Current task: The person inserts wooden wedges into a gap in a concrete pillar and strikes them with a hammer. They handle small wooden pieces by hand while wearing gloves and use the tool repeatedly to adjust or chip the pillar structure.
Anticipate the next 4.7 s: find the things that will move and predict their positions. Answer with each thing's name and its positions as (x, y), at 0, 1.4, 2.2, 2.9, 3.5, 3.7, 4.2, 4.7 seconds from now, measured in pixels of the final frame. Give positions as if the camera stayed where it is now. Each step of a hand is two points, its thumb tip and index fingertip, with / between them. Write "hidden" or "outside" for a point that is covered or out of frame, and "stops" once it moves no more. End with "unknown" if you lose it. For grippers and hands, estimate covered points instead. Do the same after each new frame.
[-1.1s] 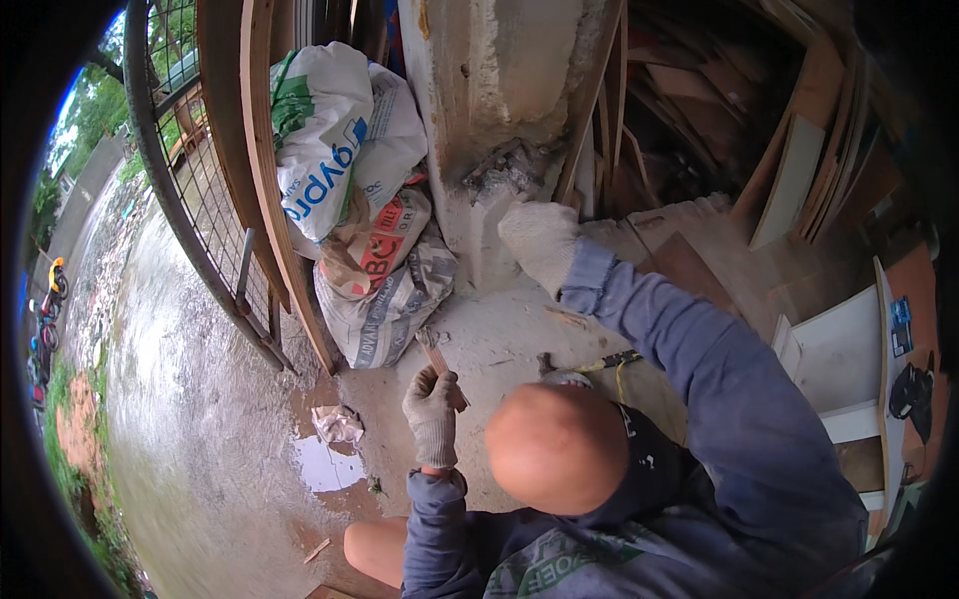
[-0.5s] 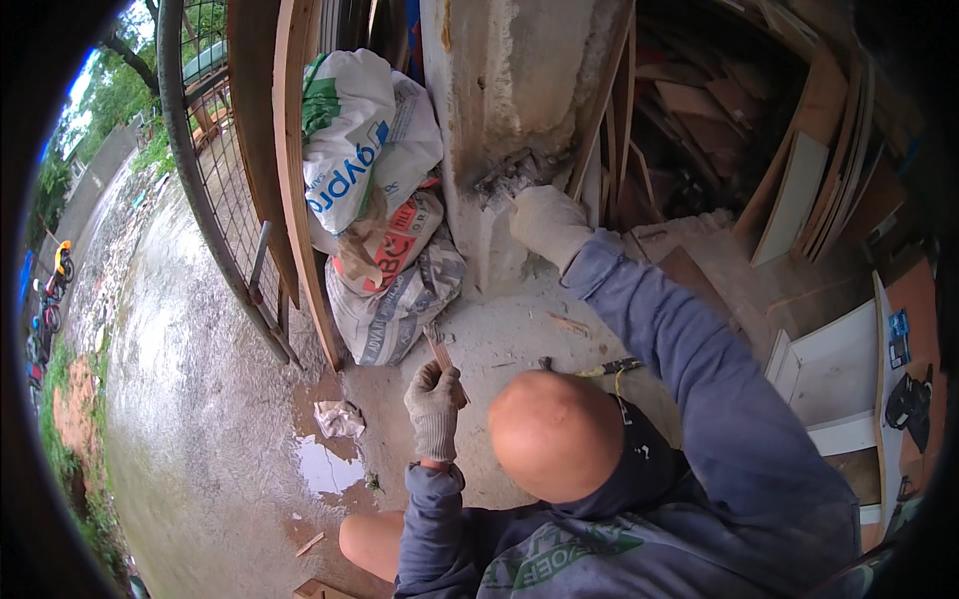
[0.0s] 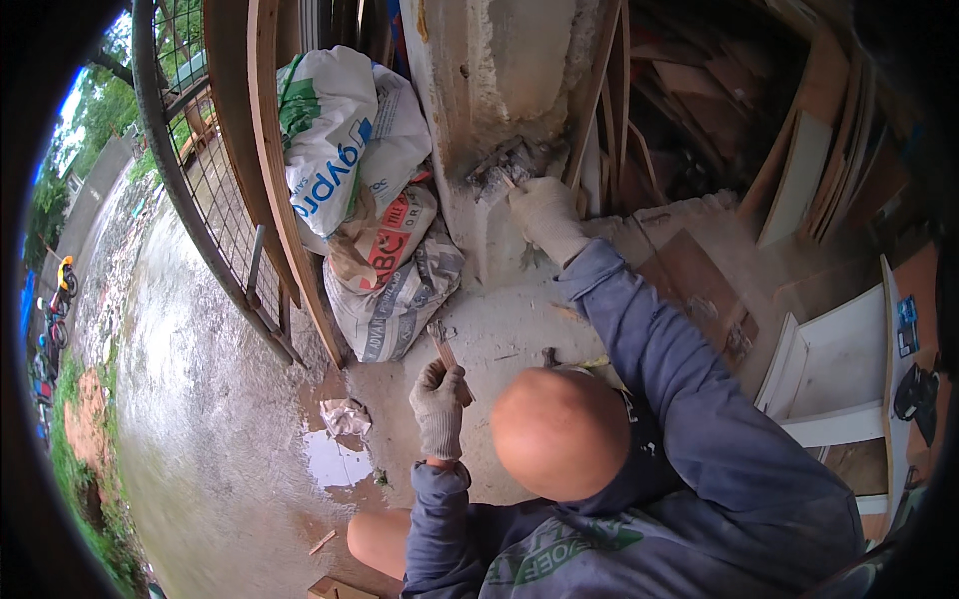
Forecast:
small thin wooden stick: (511, 184) (485, 210) (532, 193) (518, 197) (521, 180) (537, 182) (493, 217) (506, 194)
right hand: (510, 189)/(514, 200) (499, 194)/(486, 206) (533, 201)/(538, 207) (516, 205)/(525, 209) (519, 189)/(529, 199) (536, 193)/(543, 216) (490, 225)/(507, 220) (495, 198)/(521, 197)

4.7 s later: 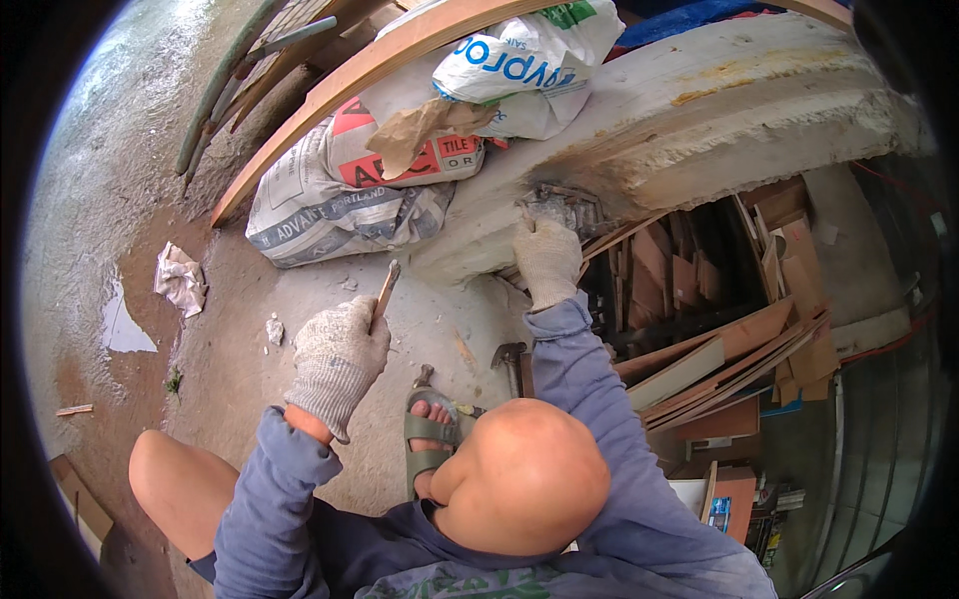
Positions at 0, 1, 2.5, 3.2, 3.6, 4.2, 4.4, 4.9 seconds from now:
flat wooden stick with a gray tip: (384, 297) (374, 304) (334, 313) (335, 316) (343, 315) (350, 322) (348, 310) (358, 301)
small thin wooden stick: (529, 220) (556, 220) (505, 224) (531, 206) (519, 223) (469, 253) (450, 264) (402, 294)
left hand: (379, 324)/(372, 320) (372, 326)/(365, 327) (333, 329)/(327, 319) (335, 328)/(328, 320) (343, 325)/(338, 317) (351, 335)/(342, 328) (344, 329)/(340, 316) (351, 312)/(356, 312)
right hand: (523, 215)/(532, 232) (554, 226)/(539, 241) (507, 210)/(484, 216) (523, 193)/(507, 192) (515, 214)/(496, 220) (511, 201)/(498, 209) (481, 233)/(470, 242) (404, 308)/(388, 329)

